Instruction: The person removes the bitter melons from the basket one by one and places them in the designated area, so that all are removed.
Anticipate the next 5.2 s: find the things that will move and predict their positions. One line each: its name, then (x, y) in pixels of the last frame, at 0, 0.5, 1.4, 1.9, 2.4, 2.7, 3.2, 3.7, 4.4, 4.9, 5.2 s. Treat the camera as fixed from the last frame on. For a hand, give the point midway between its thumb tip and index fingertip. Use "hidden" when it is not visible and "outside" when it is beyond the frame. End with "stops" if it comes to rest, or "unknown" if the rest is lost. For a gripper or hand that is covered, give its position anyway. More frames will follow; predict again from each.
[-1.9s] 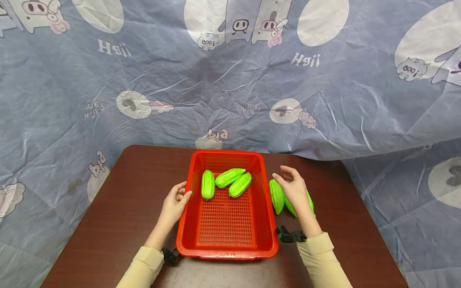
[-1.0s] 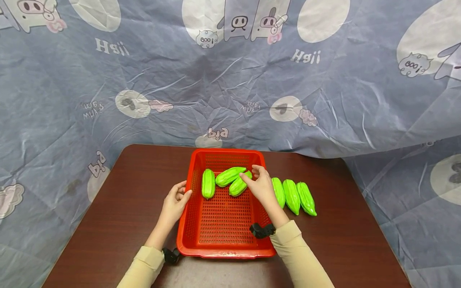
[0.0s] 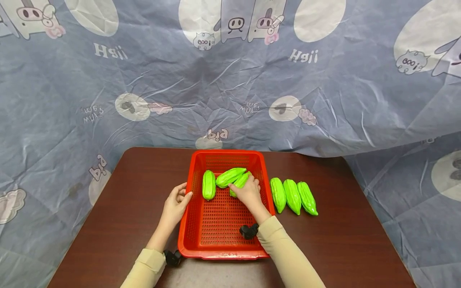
green bitter melon: (241, 184) (241, 183) (243, 182) (242, 179) (246, 174) (252, 173) (271, 176) (289, 186) (291, 212) (292, 222) (293, 226)
right hand: (245, 179) (245, 183) (248, 183) (247, 181) (251, 174) (258, 173) (278, 175) (296, 186) (299, 210) (300, 222) (300, 226)

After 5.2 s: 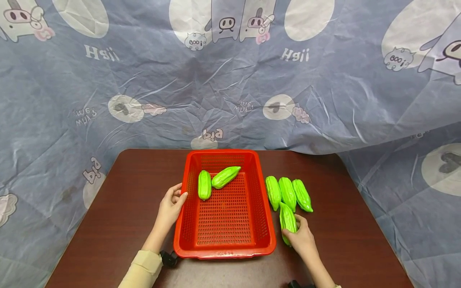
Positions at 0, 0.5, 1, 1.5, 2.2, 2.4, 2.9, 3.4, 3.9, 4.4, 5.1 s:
right hand: (295, 223) (293, 224) (294, 224) (297, 223) (300, 204) (292, 195) (267, 177) (248, 173) (242, 173) (239, 174) (232, 174)

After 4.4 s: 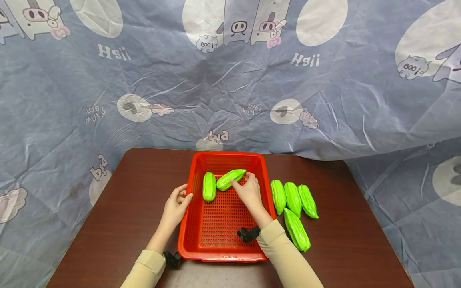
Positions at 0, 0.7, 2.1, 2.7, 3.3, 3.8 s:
right hand: (244, 177) (238, 177) (237, 175) (239, 180) (240, 185) (238, 187)

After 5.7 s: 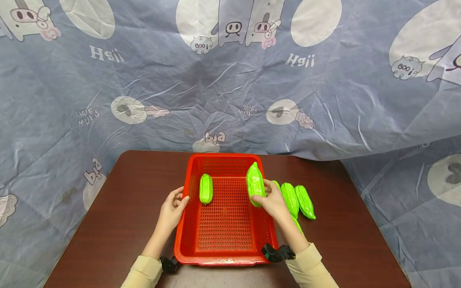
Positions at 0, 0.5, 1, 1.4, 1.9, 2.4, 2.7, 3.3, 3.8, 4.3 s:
green bitter melon: (256, 185) (276, 189) (298, 196) (308, 208) (313, 221) (313, 229) (311, 231) (306, 231) stops
right hand: (263, 189) (284, 193) (305, 200) (315, 211) (320, 223) (321, 231) (319, 234) (314, 234) (314, 233) (317, 228)

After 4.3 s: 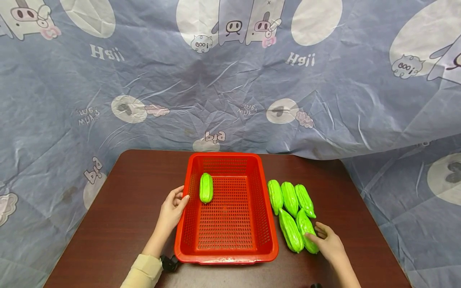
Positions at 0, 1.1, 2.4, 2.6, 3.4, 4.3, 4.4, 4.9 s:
right hand: (317, 227) (290, 189) (227, 177) (222, 179) (211, 186) (212, 190) stops

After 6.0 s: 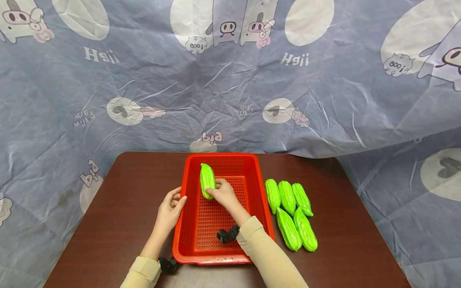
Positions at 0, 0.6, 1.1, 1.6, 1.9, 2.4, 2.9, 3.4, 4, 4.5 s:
green bitter melon: (207, 182) (212, 171) (228, 170) (248, 171) (259, 175) (279, 181) (295, 195) (312, 204) (321, 220) (322, 230)
right hand: (214, 186) (220, 177) (237, 176) (257, 177) (268, 180) (288, 188) (304, 202) (320, 210) (331, 223) (332, 232)

